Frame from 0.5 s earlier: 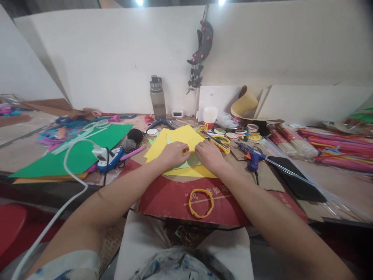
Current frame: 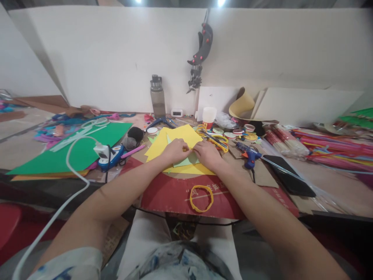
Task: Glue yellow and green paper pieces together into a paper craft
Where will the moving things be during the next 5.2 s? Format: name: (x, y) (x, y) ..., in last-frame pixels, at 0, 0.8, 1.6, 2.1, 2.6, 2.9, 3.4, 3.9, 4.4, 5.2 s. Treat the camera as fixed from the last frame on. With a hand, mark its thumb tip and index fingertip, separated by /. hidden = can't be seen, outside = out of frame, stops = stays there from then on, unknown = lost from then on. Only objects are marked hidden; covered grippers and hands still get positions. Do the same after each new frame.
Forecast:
blue hot glue gun: (249, 153) (249, 153) (249, 153) (250, 156) (261, 139) (230, 132) (217, 144) (211, 156) (212, 151) (214, 150)
left hand: (192, 151)/(189, 153) (191, 152)/(188, 154) (192, 153)/(188, 155) (191, 154)/(188, 155) (189, 151)/(187, 152) (190, 151)/(188, 153) (190, 152)/(188, 154) (191, 151)/(188, 153) (184, 153)/(191, 148) (189, 152)/(191, 150)
right hand: (194, 151)/(194, 152) (196, 152)/(194, 150) (199, 152)/(199, 149) (247, 163)/(258, 165) (254, 154)/(260, 146) (226, 143)/(228, 136) (215, 153)/(213, 150) (212, 163)/(212, 161) (212, 159)/(214, 158) (213, 158)/(215, 156)

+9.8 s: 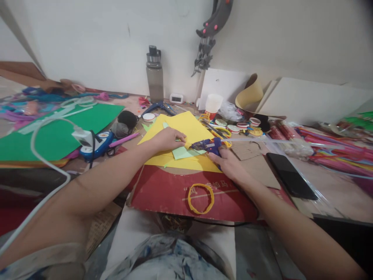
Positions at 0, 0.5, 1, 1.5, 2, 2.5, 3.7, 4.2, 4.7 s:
blue hot glue gun: (210, 145) (212, 147) (219, 145) (216, 146) (219, 144) (218, 146) (220, 144) (215, 146) (249, 143)
right hand: (208, 153)/(210, 156) (210, 155)/(211, 153) (216, 153)/(216, 150) (215, 154)/(217, 151) (217, 152)/(218, 151) (216, 154)/(216, 153) (218, 152)/(218, 152) (212, 154)/(215, 153) (243, 148)/(241, 149)

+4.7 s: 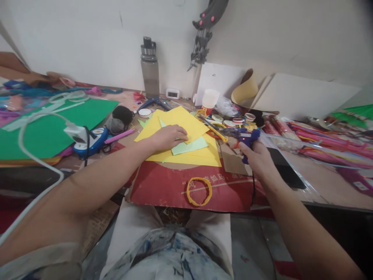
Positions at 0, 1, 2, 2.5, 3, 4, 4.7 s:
blue hot glue gun: (245, 138) hidden (250, 145) stops
left hand: (185, 140)/(189, 142) (183, 142)/(186, 143) (180, 151)/(185, 149) (181, 149)/(185, 144) (179, 150)/(182, 146) (179, 134)/(175, 134) (173, 114)/(166, 113)
right hand: (239, 143)/(237, 144) (223, 140)/(218, 142) (189, 153)/(184, 144) (193, 147)/(190, 138) (196, 147)/(192, 144) (190, 148)/(181, 143) (182, 159)/(176, 146)

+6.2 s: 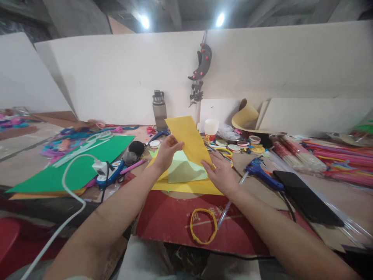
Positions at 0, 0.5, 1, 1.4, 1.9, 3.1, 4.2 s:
small yellow paper sheet: (189, 139) (186, 127) (195, 142) (196, 153) (194, 157) (190, 155) (193, 156)
left hand: (184, 142)/(181, 139) (174, 136)/(171, 132) (176, 147)/(189, 145) (177, 160)/(181, 152) (196, 161)/(194, 162) (204, 164)/(202, 164) (193, 178)/(192, 176)
right hand: (203, 161)/(198, 155) (207, 154)/(210, 145) (209, 153)/(203, 159) (200, 164)/(204, 173) (200, 164)/(200, 165) (199, 163)/(202, 167) (204, 167)/(206, 170)

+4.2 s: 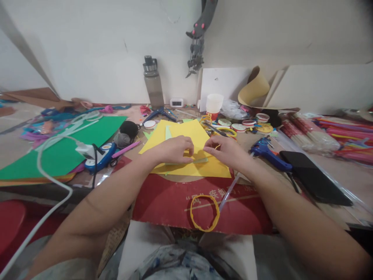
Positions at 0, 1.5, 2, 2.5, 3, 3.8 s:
small yellow paper sheet: (191, 137) (198, 127) (197, 123) (197, 133) (201, 130) (197, 140)
left hand: (192, 160)/(191, 158) (184, 125)/(184, 126) (182, 120)/(182, 118) (181, 118)/(184, 120) (167, 108)/(168, 106) (182, 124)/(183, 121)
right hand: (204, 148)/(206, 152) (217, 132)/(211, 133) (212, 132)/(209, 132) (220, 126)/(217, 125) (232, 120)/(231, 119) (226, 123)/(228, 125)

